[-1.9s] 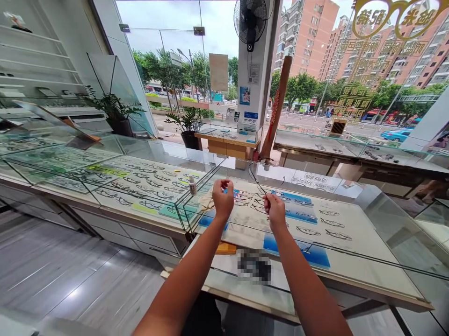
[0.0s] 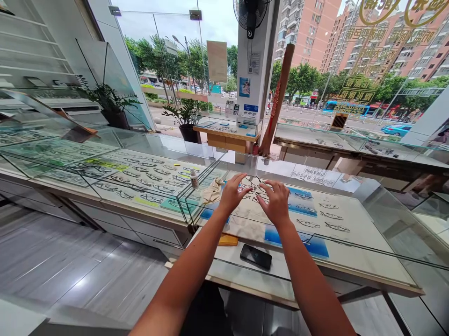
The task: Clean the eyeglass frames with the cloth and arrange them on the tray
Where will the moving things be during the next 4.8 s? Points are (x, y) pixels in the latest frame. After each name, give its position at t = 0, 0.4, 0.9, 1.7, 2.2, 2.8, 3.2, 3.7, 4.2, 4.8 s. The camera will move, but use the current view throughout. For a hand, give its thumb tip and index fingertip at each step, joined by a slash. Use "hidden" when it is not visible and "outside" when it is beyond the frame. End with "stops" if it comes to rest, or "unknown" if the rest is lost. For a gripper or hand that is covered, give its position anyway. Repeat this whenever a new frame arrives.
small spray bottle: (194, 180) (194, 180) (193, 180) (237, 189) (241, 189) (253, 194) (207, 176) (193, 180) stops
beige cleaning cloth: (212, 191) (212, 191) (212, 191) (212, 191) (212, 191) (212, 191) (212, 191) (212, 191) (218, 184) (223, 193)
left hand: (252, 187)/(249, 175) (242, 183)/(236, 167) (198, 181)/(190, 176) (229, 172)/(240, 187) (242, 178)/(244, 189) (257, 189)/(255, 199) (211, 176)/(208, 174) (199, 182)/(193, 178) (218, 187)/(212, 179) (223, 176)/(222, 178)

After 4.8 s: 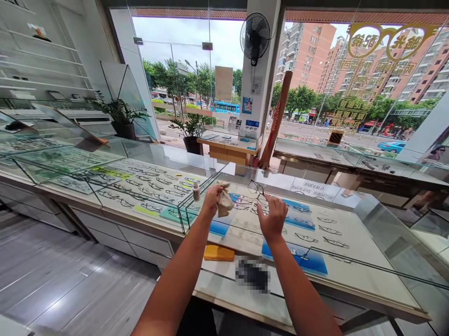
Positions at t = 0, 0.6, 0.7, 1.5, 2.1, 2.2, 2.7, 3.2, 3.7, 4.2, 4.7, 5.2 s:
black-framed eyeglasses: (257, 192) (258, 193) (258, 193) (254, 196) (254, 197) (253, 196) (250, 199) stops
beige cleaning cloth: (224, 202) (239, 202) (239, 202) (247, 207) stops
left hand: (225, 186)/(223, 188) (238, 187)/(239, 188) (237, 186)/(239, 187) (244, 190)/(249, 191) unknown
right hand: (260, 204)/(264, 195) (259, 203)/(264, 195) (259, 203)/(264, 195) (255, 206)/(258, 197) (254, 207)/(256, 198) (253, 207)/(256, 198) stops

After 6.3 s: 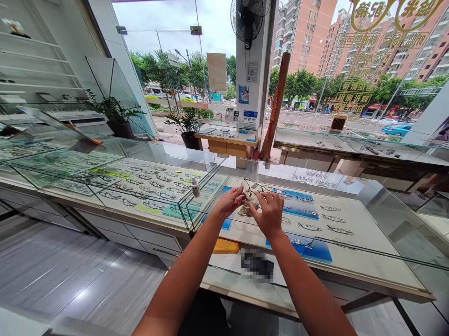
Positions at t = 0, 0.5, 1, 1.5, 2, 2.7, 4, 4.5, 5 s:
black-framed eyeglasses: (253, 191) (251, 191) (249, 193) (247, 192) (248, 195) (264, 196) (267, 194) (265, 195) (263, 195)
beige cleaning cloth: (248, 203) (248, 198) (247, 198) (246, 195) (246, 196) (256, 202) (262, 209) stops
left hand: (244, 186)/(244, 191) (244, 186)/(247, 187) (246, 187)/(245, 186) (241, 182)/(243, 184) (242, 182)/(245, 186) (250, 189)/(252, 196) (262, 210)/(267, 204) (260, 202)/(263, 205) (260, 205)/(265, 202)
right hand: (252, 201)/(255, 193) (250, 203)/(251, 193) (248, 204)/(249, 194) (246, 205)/(247, 194) (247, 204)/(249, 199) (261, 194)/(262, 198) (263, 195)/(264, 197) (261, 196)/(262, 199) (259, 197)/(260, 201)

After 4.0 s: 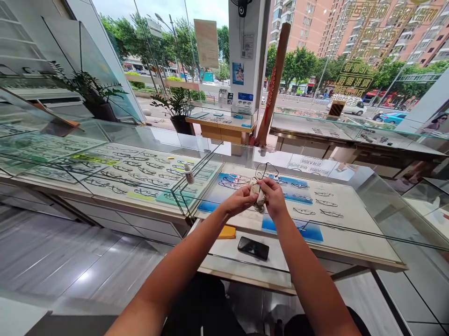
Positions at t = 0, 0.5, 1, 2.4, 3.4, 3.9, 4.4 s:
beige cleaning cloth: (258, 195) (255, 196) (256, 196) (256, 198) (253, 192) (249, 198) (254, 195)
left hand: (258, 197)/(263, 190) (256, 188)/(259, 191) (256, 191)/(261, 189) (256, 188)/(259, 190) (249, 180)/(251, 187) (256, 186)/(247, 194) (254, 183)/(254, 186)

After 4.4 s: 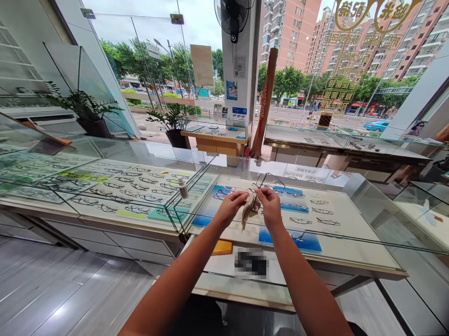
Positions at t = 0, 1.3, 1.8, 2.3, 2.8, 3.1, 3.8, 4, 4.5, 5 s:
black-framed eyeglasses: (258, 191) (256, 192) (255, 191) (266, 189) (263, 186) (267, 189) (290, 200) (296, 202) (325, 200) (337, 139)
beige cleaning cloth: (249, 207) (247, 214) (247, 214) (242, 201) (197, 188) (200, 191) (198, 200) stops
left hand: (249, 195)/(249, 197) (249, 196)/(254, 202) (250, 197)/(253, 202) (235, 185)/(238, 191) (207, 185)/(205, 187) (212, 188)/(206, 190) (267, 205)/(256, 168) (279, 208)/(266, 171) (301, 209)/(286, 173) (310, 155)/(280, 105)
right hand: (256, 190)/(256, 194) (250, 194)/(251, 198) (250, 193)/(252, 197) (262, 188)/(261, 191) (261, 188)/(260, 192) (266, 188)/(263, 192) (291, 195)/(292, 201) (296, 196)/(297, 203) (331, 189)/(319, 200) (373, 176)/(405, 114)

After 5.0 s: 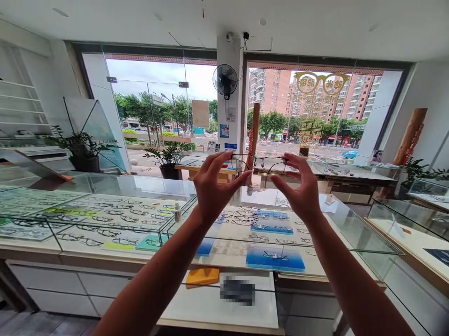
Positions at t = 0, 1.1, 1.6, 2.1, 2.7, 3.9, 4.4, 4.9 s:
black-framed eyeglasses: (259, 165) (221, 131) (185, 71) hidden hidden (244, 105) (240, 149) (242, 167)
left hand: (250, 172)/(235, 155) (211, 148)/(184, 118) (181, 104)/(115, 38) unknown
right hand: (273, 178)/(284, 155) (238, 149)/(248, 123) (218, 107)/(243, 55) unknown

